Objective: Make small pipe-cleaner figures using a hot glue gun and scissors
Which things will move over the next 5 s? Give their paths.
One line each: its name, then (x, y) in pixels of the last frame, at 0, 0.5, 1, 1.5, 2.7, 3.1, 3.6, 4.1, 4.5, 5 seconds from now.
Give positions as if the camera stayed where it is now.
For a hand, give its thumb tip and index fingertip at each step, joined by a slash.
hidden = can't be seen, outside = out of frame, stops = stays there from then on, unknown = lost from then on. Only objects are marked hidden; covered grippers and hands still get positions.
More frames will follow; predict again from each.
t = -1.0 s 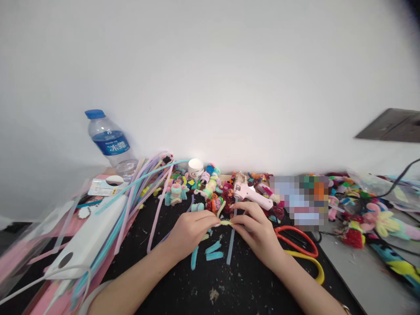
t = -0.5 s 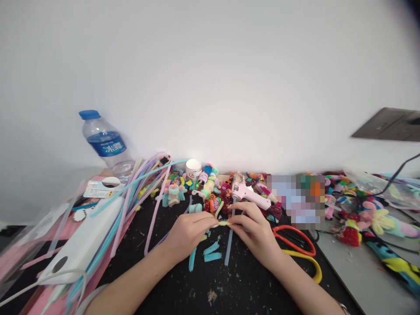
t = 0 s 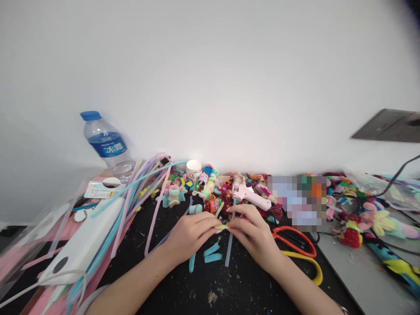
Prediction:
short yellow pipe-cleaner piece: (222, 227) (223, 228) (222, 228) (221, 226) (223, 220) (223, 220) (222, 223) (223, 225) (213, 204) (194, 195)
left hand: (216, 229)/(224, 226) (218, 229)/(223, 230) (217, 227)/(222, 230) (215, 225)/(219, 228) (208, 213)/(211, 218) (213, 220)/(206, 227) (213, 223)/(219, 222) (212, 225)/(221, 224) (202, 208)/(209, 207) (186, 204)/(191, 199)
right hand: (233, 226)/(228, 228) (232, 228)/(227, 230) (232, 227)/(227, 229) (234, 225)/(229, 226) (236, 222)/(232, 224) (235, 222)/(232, 224) (234, 224)/(229, 224) (234, 224)/(229, 225) (233, 224)/(228, 220) (223, 238)/(216, 233)

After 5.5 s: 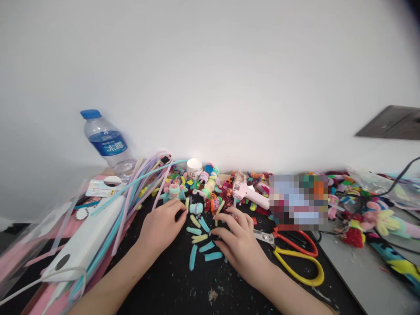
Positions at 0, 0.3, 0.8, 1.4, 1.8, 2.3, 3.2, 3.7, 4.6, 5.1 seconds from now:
short blue pipe-cleaner piece: (207, 247) (207, 247) (208, 241) (215, 234) (215, 232) (210, 227) (217, 239) stops
left hand: (184, 211)/(185, 213) (186, 212)/(181, 221) (192, 215)/(192, 220) (209, 234)/(213, 239) (210, 233)/(215, 239) (207, 224)/(209, 231) (213, 241)/(216, 249) (213, 237)/(213, 243) (216, 242)/(211, 249) (211, 234)/(215, 241)
right hand: (218, 238)/(212, 234) (218, 236)/(211, 237) (218, 239)/(214, 241) (223, 236)/(217, 233) (228, 235)/(218, 233) (225, 239)/(218, 240) (227, 235)/(221, 239) (228, 238)/(223, 242) (229, 232)/(226, 237) (228, 231)/(229, 238)

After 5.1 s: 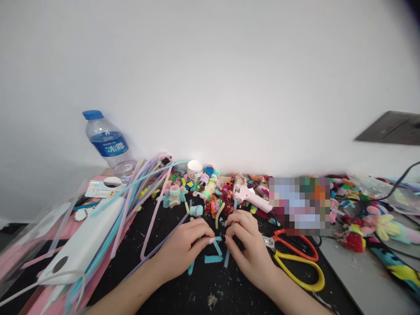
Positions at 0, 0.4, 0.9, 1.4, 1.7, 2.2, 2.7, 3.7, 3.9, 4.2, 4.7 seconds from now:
short blue pipe-cleaner piece: (217, 242) (219, 241) (219, 241) (220, 243) (217, 233) (205, 213) (202, 208) (203, 212) stops
pink hot glue gun: (248, 195) (248, 195) (248, 195) (248, 195) (248, 195) (248, 195) (259, 186) (243, 220) stops
left hand: (212, 236)/(215, 244) (211, 237)/(215, 244) (211, 238)/(214, 246) (212, 240)/(217, 249) (208, 232)/(213, 239) (197, 215)/(201, 220) (194, 213)/(196, 219) (196, 217)/(201, 221) stops
right hand: (229, 234)/(230, 241) (233, 230)/(232, 239) (232, 229)/(234, 241) (232, 231)/(232, 241) (240, 226)/(234, 231) (256, 207)/(254, 193) (262, 201)/(266, 184) (236, 230)/(231, 227) (236, 229)/(231, 228) (236, 229)/(230, 225) (236, 228)/(230, 224)

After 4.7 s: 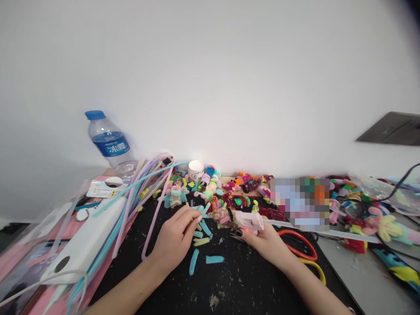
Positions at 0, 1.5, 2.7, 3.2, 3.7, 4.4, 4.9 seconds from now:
short blue pipe-cleaner piece: (205, 212) (198, 203) (207, 211) (220, 233) (222, 233) (222, 234) (220, 237)
pink hot glue gun: (243, 220) (245, 216) (249, 195) stops
left hand: (197, 218)/(203, 222) (189, 211)/(192, 213) (198, 217)/(200, 224) (212, 233)/(214, 241) (213, 232)/(215, 241) (212, 232)/(215, 240) (211, 240)/(219, 233)
right hand: (238, 229)/(231, 225) (241, 224)/(239, 230) (258, 208)/(256, 188) (227, 241)/(219, 219) (233, 234)/(228, 225) unknown

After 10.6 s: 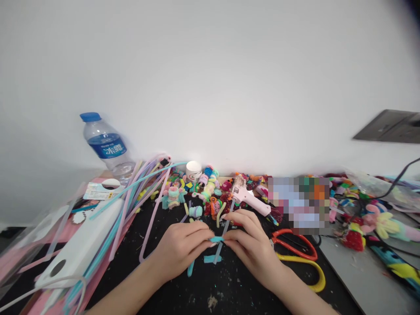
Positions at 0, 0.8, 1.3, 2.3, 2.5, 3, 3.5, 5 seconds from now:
short blue pipe-cleaner piece: (217, 239) (215, 240) (216, 239) (186, 209) (186, 206) stops
short yellow pipe-cleaner piece: hidden hidden hidden (194, 224) (194, 224) (194, 224) (197, 227) (214, 241)
left hand: (209, 242)/(216, 239) (207, 240)/(213, 240) (206, 240)/(213, 238) (180, 210)/(181, 214) (180, 212)/(181, 214) (181, 210)/(184, 206) (193, 224)/(195, 228) (215, 236)/(214, 241)
right hand: (229, 239)/(224, 238) (228, 239)/(222, 239) (228, 239)/(223, 239) (241, 229)/(230, 222) (240, 230)/(230, 223) (241, 229)/(230, 223) (242, 229)/(230, 222) (227, 242)/(223, 246)

